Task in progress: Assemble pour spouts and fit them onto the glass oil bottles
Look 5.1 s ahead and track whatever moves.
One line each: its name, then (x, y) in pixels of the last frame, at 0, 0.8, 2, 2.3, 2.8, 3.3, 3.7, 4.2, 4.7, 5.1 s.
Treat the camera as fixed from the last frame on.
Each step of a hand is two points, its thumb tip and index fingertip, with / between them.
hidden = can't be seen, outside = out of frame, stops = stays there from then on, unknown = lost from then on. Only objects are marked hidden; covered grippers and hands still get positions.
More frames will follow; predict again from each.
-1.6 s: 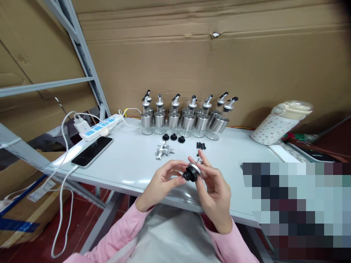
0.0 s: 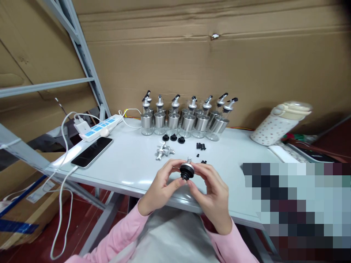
silver pour spout with black stopper: (187, 169) (186, 172) (187, 172) (185, 174) (186, 173) (187, 171) (183, 166) (177, 165) stops
black spout flip lever: hidden hidden hidden hidden hidden hidden hidden hidden (204, 151) (211, 153)
left hand: (186, 179)/(187, 163) (186, 178)/(186, 169) (183, 179)/(186, 168) (180, 182)/(183, 172) (180, 181)/(183, 172) (186, 180)/(190, 167) (183, 175)/(188, 164) (173, 175)/(181, 167) (176, 172)/(181, 167) (179, 172)/(182, 168)
right hand: (190, 180)/(190, 166) (190, 180)/(190, 173) (190, 180)/(187, 168) (189, 182)/(185, 172) (189, 181)/(186, 171) (190, 181)/(189, 171) (189, 176)/(187, 167) (211, 154)/(205, 149) (212, 154)/(206, 147) (215, 156)/(211, 156)

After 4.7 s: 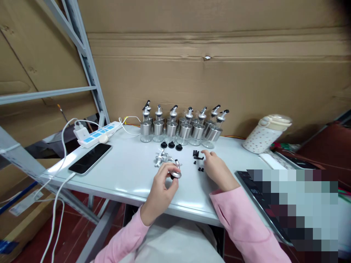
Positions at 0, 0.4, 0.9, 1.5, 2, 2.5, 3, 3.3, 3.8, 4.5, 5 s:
silver pour spout with black stopper: (175, 172) (177, 172) (176, 175) (176, 175) (178, 177) (178, 177) (177, 176) (177, 176) (177, 176) (176, 179) (175, 182)
black spout flip lever: (201, 158) (207, 160) (187, 173) (187, 175) (186, 177) (187, 176) (186, 175) (185, 174) (186, 174) (185, 177) (184, 181)
left hand: (175, 178)/(179, 173) (178, 178)/(181, 174) (180, 180)/(181, 174) (179, 177)/(180, 170) (181, 178)/(185, 172) (181, 177)/(184, 173) (179, 177)/(182, 170) (178, 176)/(181, 170) (179, 177)/(183, 170) (192, 189)/(182, 175) (189, 185)/(180, 181)
right hand: (208, 161)/(203, 154) (211, 163)/(208, 163) (191, 175)/(186, 172) (191, 175)/(191, 169) (190, 176)/(189, 173) (190, 177)/(185, 172) (187, 181)/(184, 165) (186, 181)/(183, 165) (185, 181)/(183, 166) (185, 184)/(183, 170) (186, 183)/(184, 177)

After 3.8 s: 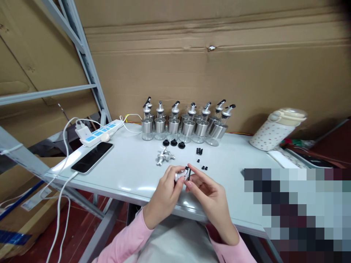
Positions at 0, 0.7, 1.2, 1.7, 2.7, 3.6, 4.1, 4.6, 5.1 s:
black spout flip lever: (189, 174) (188, 177) (186, 181) (187, 180) (185, 182) (193, 180) (190, 181) stops
left hand: (182, 177)/(185, 169) (195, 189)/(184, 175) (192, 186)/(182, 181) (189, 184)/(185, 180) (189, 184)/(185, 174) (196, 192)/(188, 178) (195, 191)/(185, 178) (191, 186)/(183, 179) (192, 188)/(185, 177)
right hand: (188, 181)/(186, 165) (188, 184)/(186, 170) (188, 183)/(187, 176) (191, 181)/(190, 177) (193, 179)/(191, 180) (195, 176)/(192, 175) (192, 181)/(189, 174) (190, 184)/(187, 174) (193, 180)/(193, 177)

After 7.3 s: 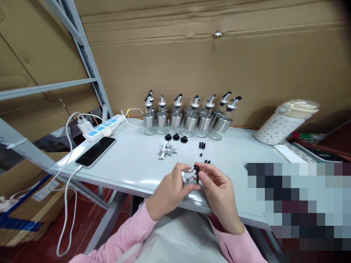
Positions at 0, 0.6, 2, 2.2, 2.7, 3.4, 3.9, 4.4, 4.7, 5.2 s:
left hand: (198, 184)/(190, 170) (193, 181)/(194, 172) (189, 176)/(190, 173) (187, 176)/(188, 174) (186, 174)/(186, 176) (185, 174)/(186, 177) (189, 175)/(187, 172) (190, 176)/(193, 173) (187, 173)/(191, 173) (185, 173)/(189, 176)
right hand: (198, 172)/(194, 167) (201, 172)/(197, 167) (197, 172)/(194, 166) (195, 175)/(192, 167) (192, 178)/(192, 169) (188, 180)/(188, 170) (196, 171)/(194, 168) (199, 171)/(198, 169) (196, 174)/(193, 170) (195, 175)/(193, 172)

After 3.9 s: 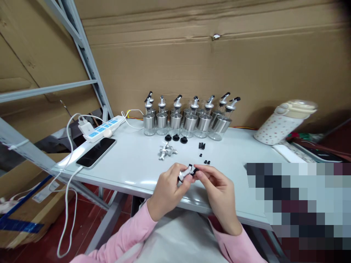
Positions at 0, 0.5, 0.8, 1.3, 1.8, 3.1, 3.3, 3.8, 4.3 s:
silver pour spout with black stopper: (184, 174) (187, 176) (186, 175) (186, 177) (185, 176) (186, 180) (188, 182) stops
black spout flip lever: (193, 172) (196, 176) (193, 177) (193, 178) (191, 176) (196, 177) (196, 180) (197, 185) (196, 185)
left hand: (188, 175)/(187, 172) (190, 176)/(193, 173) (186, 173)/(191, 173) (185, 173)/(189, 177) (181, 171)/(187, 176) (191, 181)/(189, 178) (199, 190)/(191, 180) (197, 193)/(192, 183) (191, 194)/(187, 179)
right hand: (196, 171)/(193, 169) (199, 171)/(197, 169) (195, 174)/(193, 170) (194, 175)/(193, 173) (192, 177)/(190, 170) (200, 175)/(189, 171) (200, 174)/(192, 176) (202, 179)/(193, 181) (202, 180)/(192, 180)

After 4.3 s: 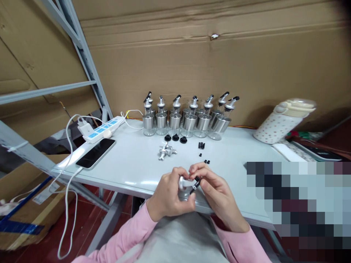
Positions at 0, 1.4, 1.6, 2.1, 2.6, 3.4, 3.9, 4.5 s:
silver pour spout with black stopper: (186, 183) (204, 167) (213, 170) (222, 186) (217, 185) (216, 173) (220, 167) (212, 137)
black spout flip lever: (195, 185) (212, 166) (221, 169) (230, 182) (225, 185) (225, 167) (231, 166) (226, 130)
glass oil bottle with steel sleeve: hidden hidden hidden hidden hidden (170, 89) (192, 159) (189, 163)
left hand: (191, 194)/(187, 179) (187, 178)/(189, 168) (186, 175)/(188, 166) (148, 98)/(148, 90) (164, 101)/(163, 98) (168, 31)/(167, 35) (206, 143)/(196, 142) (205, 149)/(197, 130)
right hand: (201, 180)/(191, 180) (218, 161)/(212, 162) (225, 160)/(220, 170) (228, 171)/(229, 189) (220, 172)/(223, 189) (224, 164)/(220, 164) (224, 167)/(218, 158) (222, 138)/(232, 128)

